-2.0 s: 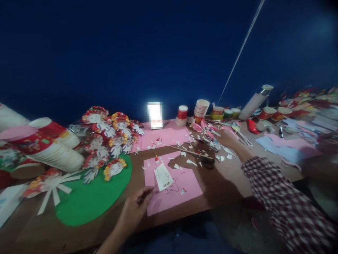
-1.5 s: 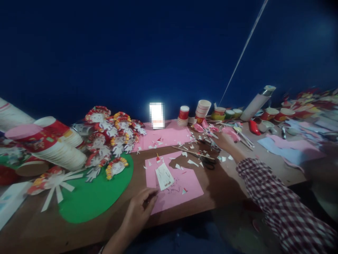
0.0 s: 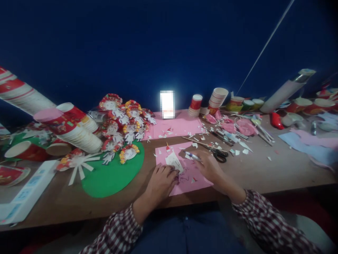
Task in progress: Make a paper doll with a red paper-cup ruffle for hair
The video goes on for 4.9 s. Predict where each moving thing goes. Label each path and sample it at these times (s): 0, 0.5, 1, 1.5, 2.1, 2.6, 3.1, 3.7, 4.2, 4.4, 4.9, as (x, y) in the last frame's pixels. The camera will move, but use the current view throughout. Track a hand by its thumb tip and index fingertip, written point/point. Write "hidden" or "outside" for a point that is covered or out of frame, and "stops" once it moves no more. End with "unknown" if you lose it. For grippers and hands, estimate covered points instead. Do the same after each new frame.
white marker with blue band: (193, 157) (181, 164) stops
left hand: (176, 180)/(178, 173) (172, 176)/(177, 172) (168, 175)/(174, 173) (167, 175)/(174, 173) (167, 176)/(174, 173) (168, 176)/(174, 173) (178, 185)/(177, 173) stops
right hand: (195, 158)/(188, 154) (186, 167)/(176, 156) stops

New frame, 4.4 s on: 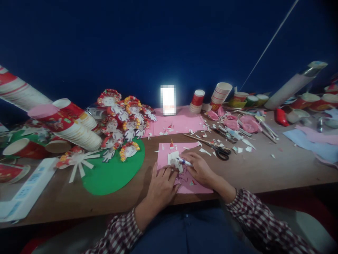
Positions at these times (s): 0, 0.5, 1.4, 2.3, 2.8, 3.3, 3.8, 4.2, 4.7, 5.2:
white marker with blue band: (184, 162) (185, 162) (185, 162) (188, 159) (191, 151) (191, 154) (192, 145) (189, 149) stops
left hand: (179, 183)/(179, 171) (181, 182)/(179, 171) (184, 179)/(179, 171) (181, 176)/(178, 169) stops
right hand: (188, 165)/(177, 155) (188, 165)/(178, 156) (188, 165)/(178, 155) (189, 162)/(181, 155) (193, 153)/(188, 143) (186, 155)/(185, 145) (185, 146)/(186, 149) (183, 148)/(183, 152) stops

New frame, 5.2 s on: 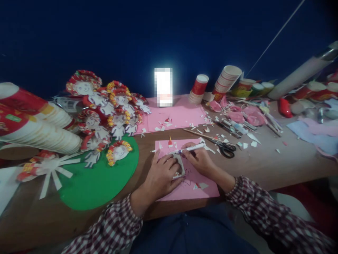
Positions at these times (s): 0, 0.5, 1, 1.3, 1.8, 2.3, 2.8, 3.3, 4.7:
white marker with blue band: (191, 148) (191, 148) (191, 148) (191, 148) (195, 148) (224, 134) (225, 128) (224, 129) (223, 131)
right hand: (184, 150)/(183, 152) (184, 150)/(183, 152) (184, 150)/(183, 152) (184, 150)/(183, 153) (186, 148)/(183, 148) (218, 135)/(216, 123) (222, 132)/(218, 123) (225, 131)/(218, 128) (228, 131)/(229, 129)

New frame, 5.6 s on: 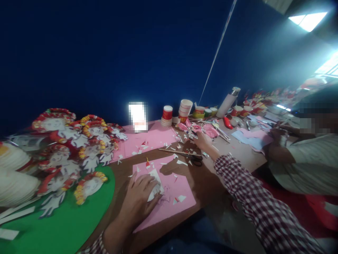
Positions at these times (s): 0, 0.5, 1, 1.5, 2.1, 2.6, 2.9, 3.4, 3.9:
white marker with blue band: (194, 136) (185, 139) (148, 176) (154, 171) (160, 173) (161, 177) (160, 180) (159, 181) (183, 148)
pen with black grip: hidden (188, 138) (154, 171) (169, 162) (176, 161) (175, 164) (172, 167) (169, 167) (186, 149)
left hand: (159, 193)/(159, 183) (151, 188)/(153, 182) (146, 184)/(146, 174) (140, 177)/(140, 174) (141, 177)/(143, 177) (147, 180)/(148, 180) (149, 181)/(151, 182) (150, 182)/(151, 182) (146, 180)/(146, 171)
right hand: (194, 138)/(196, 136) (181, 142)/(182, 141) (149, 184)/(146, 182) (163, 168)/(166, 170) (167, 171)/(172, 170) (167, 175)/(172, 173) (165, 179)/(169, 176) (163, 179)/(167, 178) (180, 154)/(180, 154)

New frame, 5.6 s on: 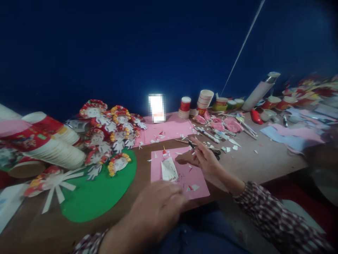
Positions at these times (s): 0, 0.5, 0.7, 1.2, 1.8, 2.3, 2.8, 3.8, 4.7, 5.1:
pen with black grip: (193, 147) (192, 160) (191, 161) (181, 152) (182, 155) stops
left hand: (173, 190)/(179, 186) (168, 175)/(169, 175) (167, 175)/(168, 176) (166, 176)/(169, 176) (168, 176)/(170, 174) stops
right hand: (195, 150)/(190, 139) (191, 156)/(185, 154) (185, 160)/(183, 156) (176, 152)/(175, 154) (176, 158)/(176, 158) stops

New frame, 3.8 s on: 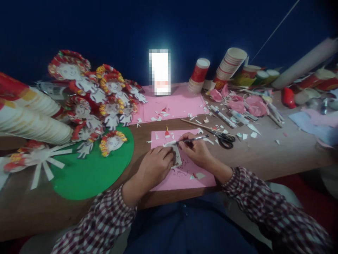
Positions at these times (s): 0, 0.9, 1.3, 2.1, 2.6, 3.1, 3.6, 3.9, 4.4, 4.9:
left hand: (172, 161)/(173, 157) (172, 161)/(173, 157) (171, 162)/(173, 156) (164, 157)/(169, 141) (164, 154)/(169, 142) (168, 161)/(174, 154) (168, 162)/(174, 157) stops

